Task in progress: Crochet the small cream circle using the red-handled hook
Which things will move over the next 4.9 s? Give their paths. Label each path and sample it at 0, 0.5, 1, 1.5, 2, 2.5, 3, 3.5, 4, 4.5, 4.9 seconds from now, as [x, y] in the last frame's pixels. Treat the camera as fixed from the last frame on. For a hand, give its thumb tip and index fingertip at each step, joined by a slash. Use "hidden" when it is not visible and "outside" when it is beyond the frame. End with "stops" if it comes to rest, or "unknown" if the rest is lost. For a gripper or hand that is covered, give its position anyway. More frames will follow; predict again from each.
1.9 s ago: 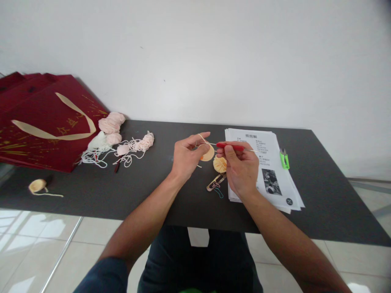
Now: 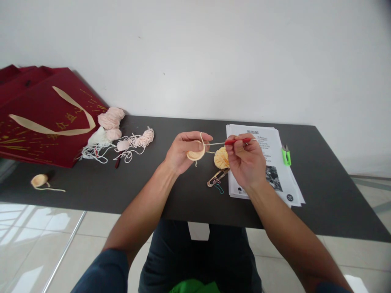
red-handled crochet hook: [238, 141] [234, 136] [243, 129] [243, 138] [245, 138] [253, 139] [253, 141] [242, 156] [243, 148] [249, 146] [253, 141]
small cream crocheted circle: [196, 151] [210, 145] [220, 136] [221, 146] [218, 147] [216, 145] [217, 145] [216, 142] [218, 142] [215, 146] [216, 146]
left hand: [206, 147]/[210, 139] [218, 138]/[213, 120] [228, 130]/[226, 121] [227, 140]/[224, 128] [223, 141]/[221, 128] [219, 138]/[216, 126] [218, 137]/[217, 126] [215, 135]/[211, 126] [222, 135]/[218, 125] [218, 138]/[216, 125] [218, 139]/[218, 129]
right hand: [235, 140]/[239, 141] [233, 133]/[232, 135] [237, 124]/[237, 127] [235, 135]/[237, 135] [237, 136]/[239, 136] [243, 138]/[248, 139] [240, 140]/[246, 139] [230, 150]/[230, 148] [231, 145]/[233, 142] [236, 143]/[242, 143] [239, 140]/[247, 140]

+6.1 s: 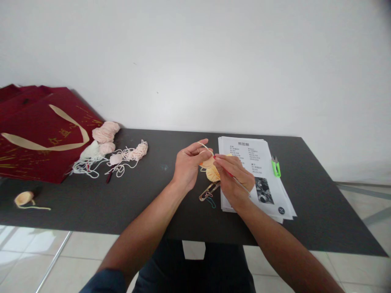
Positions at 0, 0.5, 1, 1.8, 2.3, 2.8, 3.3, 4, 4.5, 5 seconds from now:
red-handled crochet hook: [225, 168] [234, 155] [239, 155] [232, 154] [228, 155] [234, 157] [237, 159] [238, 160] [232, 167] [232, 166]
left hand: [213, 152]/[208, 141] [215, 157]/[213, 144] [209, 157]/[210, 143] [214, 157]/[212, 152] [214, 157]/[210, 141] [208, 155]/[208, 143] [206, 154]/[205, 144] stops
right hand: [216, 166]/[214, 161] [225, 155]/[230, 154] [229, 155]/[235, 154] [228, 153]/[230, 153] [222, 153]/[224, 152] [225, 156]/[231, 155] [225, 157]/[232, 157] [225, 158]/[233, 157] [221, 163]/[225, 162] [221, 163]/[225, 162]

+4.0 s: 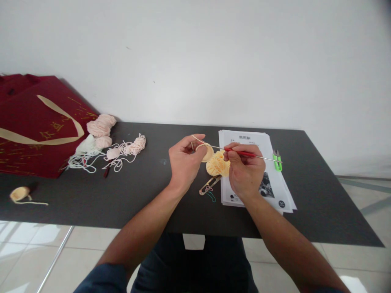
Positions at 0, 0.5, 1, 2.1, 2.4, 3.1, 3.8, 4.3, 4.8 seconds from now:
red-handled crochet hook: [240, 153] [234, 160] [234, 159] [236, 151] [239, 156] [242, 155] [231, 148] [229, 152] [227, 157]
left hand: [206, 146]/[204, 136] [205, 145]/[202, 136] [205, 145]/[203, 137] [211, 148]/[207, 132] [207, 148]/[205, 134] [202, 151]/[209, 141] [213, 150]/[212, 138] [211, 148]/[210, 134] [211, 144]/[207, 131]
right hand: [227, 151]/[235, 150] [223, 156]/[226, 155] [222, 156]/[227, 155] [224, 151]/[228, 148] [225, 153]/[231, 153] [226, 154]/[234, 153] [225, 146]/[227, 145] [225, 149]/[223, 147] [220, 157]/[221, 151]

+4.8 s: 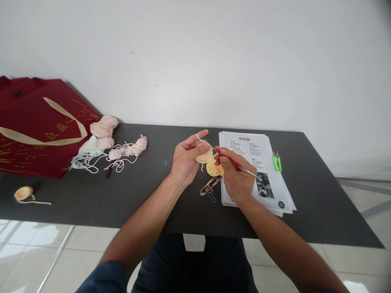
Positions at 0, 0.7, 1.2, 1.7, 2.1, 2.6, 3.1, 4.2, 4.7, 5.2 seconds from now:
red-handled crochet hook: [227, 158] [238, 148] [239, 150] [229, 148] [228, 149] [229, 149] [240, 152] [227, 165] [225, 161] [236, 158]
small cream crocheted circle: [204, 153] [202, 154] [196, 157] [205, 155] [207, 156] [207, 156] [205, 156] [206, 152] [206, 149] [204, 155]
left hand: [212, 145]/[208, 132] [210, 149]/[208, 133] [204, 152]/[210, 140] [214, 151]/[213, 145] [213, 151]/[212, 136] [212, 151]/[211, 138] [210, 150]/[209, 138] [206, 145]/[201, 136] [208, 143]/[204, 130] [208, 150]/[206, 135]
right hand: [220, 157]/[221, 152] [236, 146]/[237, 147] [238, 147]/[238, 150] [232, 145]/[230, 148] [229, 146]/[228, 147] [231, 146]/[229, 148] [238, 148]/[238, 150] [220, 161]/[218, 158] [217, 160]/[216, 158] [228, 155]/[229, 156]

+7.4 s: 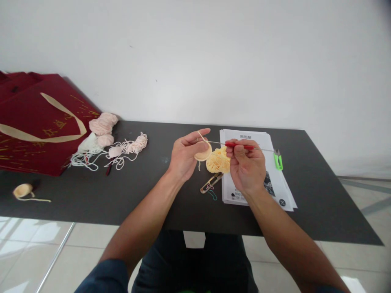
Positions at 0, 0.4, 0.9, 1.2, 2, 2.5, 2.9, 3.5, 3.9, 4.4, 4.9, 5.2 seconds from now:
red-handled crochet hook: [239, 146] [241, 149] [236, 144] [231, 145] [228, 142] [201, 137] [180, 136] [186, 132] [204, 126] [229, 132] [222, 142] [220, 146]
small cream crocheted circle: [203, 151] [197, 154] [203, 152] [207, 152] [199, 151] [170, 148] [151, 148] [159, 146] [175, 140] [203, 142] [198, 148] [197, 151]
yellow yarn ball: [218, 161] [218, 161] [218, 161] [218, 161] [216, 163] [221, 167] [239, 162] [211, 161] stops
left hand: [211, 146]/[210, 131] [205, 150]/[210, 138] [214, 149]/[213, 142] [216, 149]/[216, 140] [206, 138]/[204, 140] [176, 136]/[175, 139] [155, 137]/[155, 139] [162, 135]/[162, 137] [180, 126]/[180, 129] [208, 137]/[207, 134] [203, 141]/[200, 132] [203, 143]/[200, 134]
right hand: [236, 145]/[239, 144] [236, 148]/[239, 148] [236, 143]/[237, 144] [230, 142]/[229, 143] [214, 163]/[214, 165] [228, 171]/[227, 172] [251, 143]/[246, 141] [252, 128]/[239, 146] [229, 148]/[224, 134] [229, 124]/[224, 130] [216, 141]/[218, 140] [214, 144]/[216, 143]

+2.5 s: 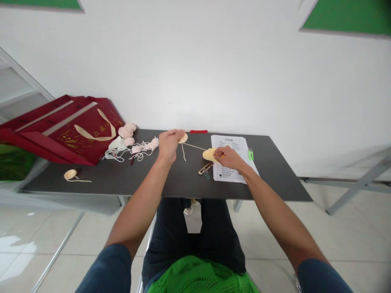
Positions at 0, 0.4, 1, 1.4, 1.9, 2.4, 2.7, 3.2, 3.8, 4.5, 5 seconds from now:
red-handled crochet hook: [199, 132] [188, 132] [191, 131] [200, 127] [213, 131] [210, 136] [209, 138] [212, 138] [215, 139] [209, 148] [212, 141]
small cream crocheted circle: [183, 138] [172, 138] [175, 138] [185, 135] [200, 137] [197, 141] stops
yellow yarn ball: [211, 155] [223, 152] [205, 154] stops
left hand: [186, 131]/[185, 133] [175, 132]/[174, 134] [178, 132]/[177, 133] [188, 127]/[187, 129] [202, 134]/[202, 133] [200, 137]/[198, 132] [200, 138]/[198, 133] [199, 139]/[198, 134] [198, 140]/[197, 135] [198, 138]/[195, 134] [199, 138]/[199, 133]
right hand: [215, 157]/[215, 158] [228, 139]/[226, 139] [225, 128]/[220, 140] [214, 140]/[212, 134] [213, 126]/[211, 130] [207, 136]/[208, 136] [206, 137]/[207, 138] [210, 136]/[210, 138] [209, 138]/[212, 139] [202, 147]/[202, 143] [206, 141]/[208, 139]

